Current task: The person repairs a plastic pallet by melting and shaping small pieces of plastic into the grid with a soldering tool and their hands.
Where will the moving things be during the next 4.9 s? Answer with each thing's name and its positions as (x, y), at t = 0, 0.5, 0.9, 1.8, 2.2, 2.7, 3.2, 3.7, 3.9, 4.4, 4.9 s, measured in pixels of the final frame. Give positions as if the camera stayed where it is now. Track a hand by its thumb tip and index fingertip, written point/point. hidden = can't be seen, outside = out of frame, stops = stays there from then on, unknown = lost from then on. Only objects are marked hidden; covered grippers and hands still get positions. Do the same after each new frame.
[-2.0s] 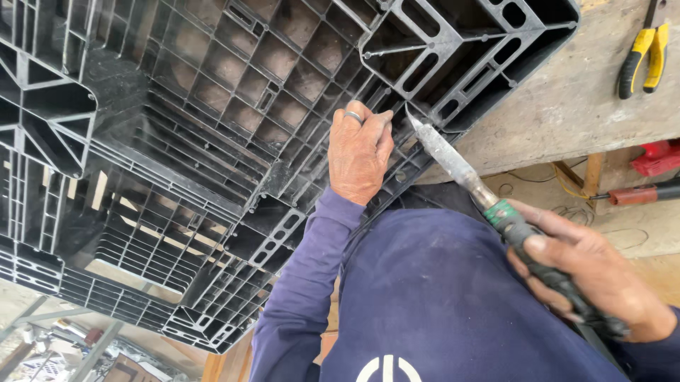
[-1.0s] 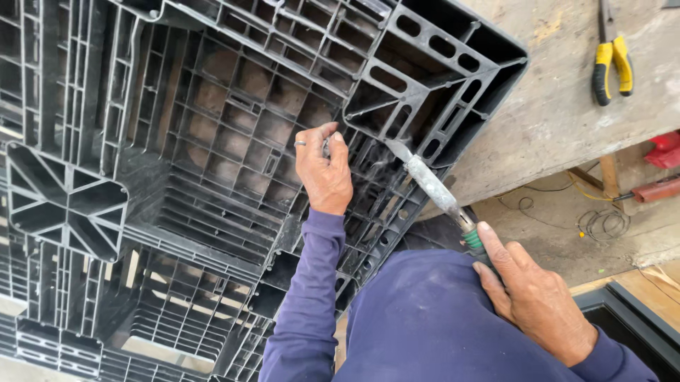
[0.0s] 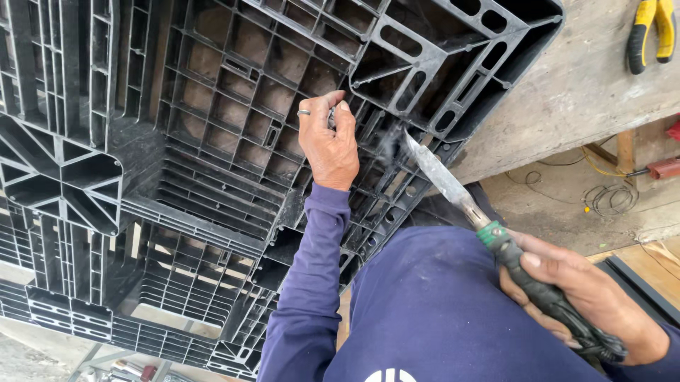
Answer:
green-handled soldering iron: (492, 235) (489, 214) (491, 215) (483, 229) (490, 223) (535, 204) (543, 200) (562, 217) (548, 238) (478, 230) (471, 225)
small gray plastic lump: (331, 117) (330, 118) (330, 119) (342, 148) (368, 148) (380, 152) (391, 155) (404, 130) (369, 138) (345, 97) (346, 96)
left hand: (342, 104)/(342, 93) (340, 104)/(339, 93) (342, 105)/(340, 95) (328, 147)/(325, 129) (363, 162)/(357, 135) (402, 144)/(407, 131) (399, 158)/(397, 152) (409, 137)/(401, 124) (379, 142)/(368, 131) (354, 106)/(341, 95) (357, 102)/(343, 93)
right hand: (525, 254)/(493, 245) (545, 219)/(543, 271) (544, 221)/(530, 265) (488, 268)/(491, 213) (495, 259)/(501, 205) (533, 243)/(552, 187) (547, 245)/(545, 181) (594, 246)/(539, 221) (584, 253)/(531, 246) (497, 250)/(473, 260) (492, 243)/(463, 259)

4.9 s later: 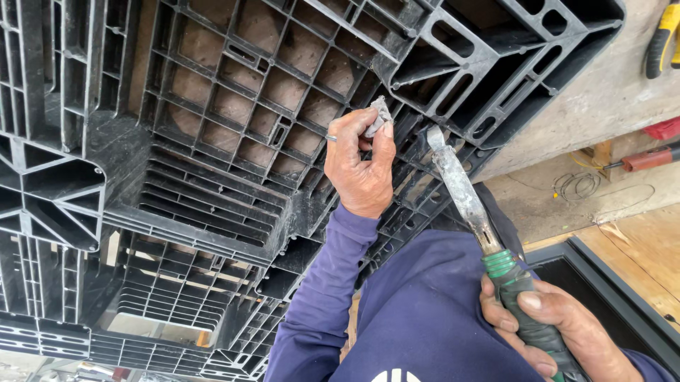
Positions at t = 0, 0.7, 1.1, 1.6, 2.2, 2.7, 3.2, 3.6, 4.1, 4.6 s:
green-handled soldering iron: (499, 263) (542, 280) (521, 261) (539, 239) (549, 201) (465, 168) (404, 235) (404, 216) (413, 188) (415, 198)
black plastic pallet: (191, 175) (191, 175) (191, 175) (191, 175) (223, 200) (271, 235) (271, 250) (268, 233) (273, 220) (268, 216)
small gray plastic lump: (377, 117) (378, 118) (373, 143) (388, 174) hidden hidden hidden hidden hidden hidden
left hand: (389, 125)/(375, 114) (388, 126)/(374, 114) (374, 154)/(364, 134) (396, 187)/(386, 171) (406, 184)/(403, 167) (431, 237)/(412, 235) (423, 264)/(407, 261) (425, 246)/(422, 237) (433, 233)/(432, 224) (431, 242)/(431, 235)
right hand: (525, 291)/(487, 294) (559, 312)/(520, 293) (521, 301)/(535, 242) (542, 270)/(552, 219) (554, 235)/(562, 183) (469, 195)/(465, 166) (415, 250)/(398, 230) (417, 232)/(402, 211) (424, 207)/(413, 184) (423, 216)/(414, 195)

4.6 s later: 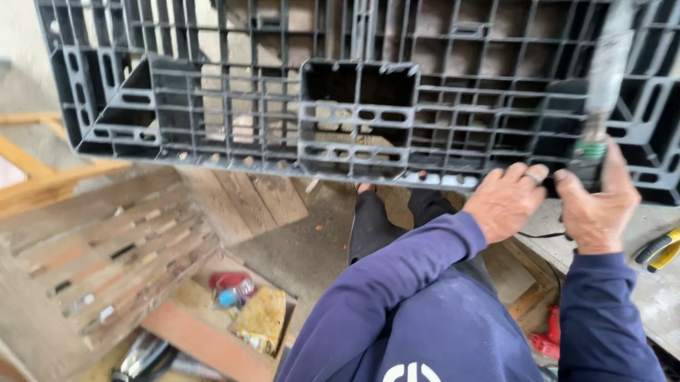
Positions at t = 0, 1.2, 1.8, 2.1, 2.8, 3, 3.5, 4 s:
green-handled soldering iron: (590, 150) outside outside outside (593, 154) (640, 116) (632, 124) (608, 118)
black plastic pallet: (361, 74) outside outside outside outside (389, 12) (411, 53) (423, 21)
small gray plastic lump: hidden (652, 105) (618, 91) (600, 99) (493, 133) (480, 153) (540, 134) (532, 119)
left hand: (531, 202)/(535, 198) outside/(671, 73) (646, 74)/(631, 52) (621, 90)/(614, 65) (510, 128)/(514, 106) (504, 143)/(499, 119) (565, 119)/(542, 126) (555, 104)/(535, 113)
right hand: (561, 174)/(595, 145) outside outside (668, 155)/outside (564, 179)/(616, 139) (613, 144)/(678, 97) (619, 152)/(654, 105) (595, 143)/(632, 93)

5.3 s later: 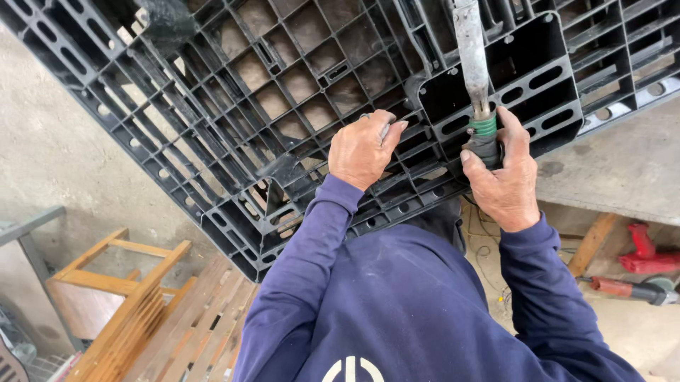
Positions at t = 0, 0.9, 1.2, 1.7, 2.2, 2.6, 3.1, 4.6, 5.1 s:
green-handled soldering iron: (482, 126) (487, 246) (481, 240) (475, 257) (465, 268) (454, 269) (451, 271) (461, 264) (467, 273)
black plastic pallet: (308, 90) (274, 113) stops
small gray plastic lump: (384, 131) hidden hidden hidden (349, 119) (352, 119) (350, 120) (346, 128) (348, 129)
left hand: (404, 126)/(391, 126) (363, 196)/(358, 191) (355, 189)/(353, 183) (384, 175)/(375, 167) (381, 138)/(366, 103) (378, 122)/(369, 113) (378, 124)/(369, 116) (372, 133)/(362, 118) (374, 134)/(363, 117)
right hand: (467, 154)/(502, 109) (501, 281)/(467, 240) (489, 273)/(473, 233) (469, 287)/(468, 249) (466, 304)/(473, 252) (455, 302)/(462, 246) (453, 304)/(459, 249) (482, 308)/(466, 250) (476, 305)/(472, 251)

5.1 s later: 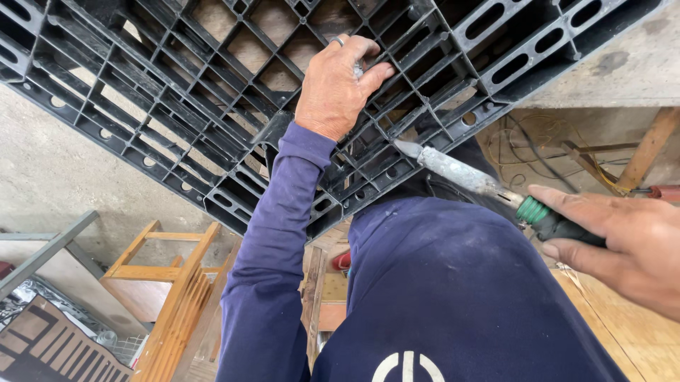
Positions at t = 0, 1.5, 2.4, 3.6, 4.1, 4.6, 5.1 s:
green-handled soldering iron: (532, 210) (553, 172) (548, 204) (523, 223) (537, 200) (557, 158) (556, 152)
small gray plastic lump: (358, 70) (363, 66) (363, 64) (368, 61) (366, 58) (362, 59) (360, 59)
left hand: (392, 69)/(373, 49) (395, 67)/(375, 38) (394, 68)/(376, 44) (402, 69)/(382, 45) (399, 63)/(380, 39) (392, 59)/(368, 32) (388, 58)/(366, 32)
right hand: (549, 244)/(534, 183) (586, 178)/(569, 170) (564, 242)/(548, 178) (555, 220)/(527, 245) (575, 187)/(563, 208) (570, 140)/(595, 184) (567, 137)/(577, 167)

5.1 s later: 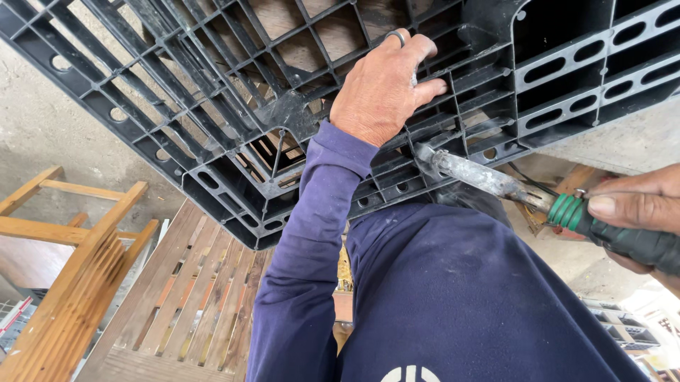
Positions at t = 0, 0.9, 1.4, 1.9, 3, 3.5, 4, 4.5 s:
green-handled soldering iron: (566, 211) (560, 206) (579, 250) (547, 250) (505, 270) (514, 261) (526, 251) (492, 266)
small gray plastic lump: (413, 77) (413, 75) (355, 146) (421, 174) (399, 58) (397, 57) (395, 59) (383, 68)
left hand: (445, 86)/(427, 51) (441, 88)/(427, 55) (360, 155)/(353, 106) (417, 184)/(416, 178) (408, 59)/(396, 46) (407, 59)/(396, 44) (404, 62)/(393, 47) (394, 64)/(386, 43)
right hand: (584, 202)/(579, 227) (571, 195)/(571, 223) (606, 255)/(594, 266) (570, 282)/(546, 269) (516, 301)/(502, 266) (545, 280)/(529, 280) (557, 266)/(539, 286) (503, 300)/(469, 283)

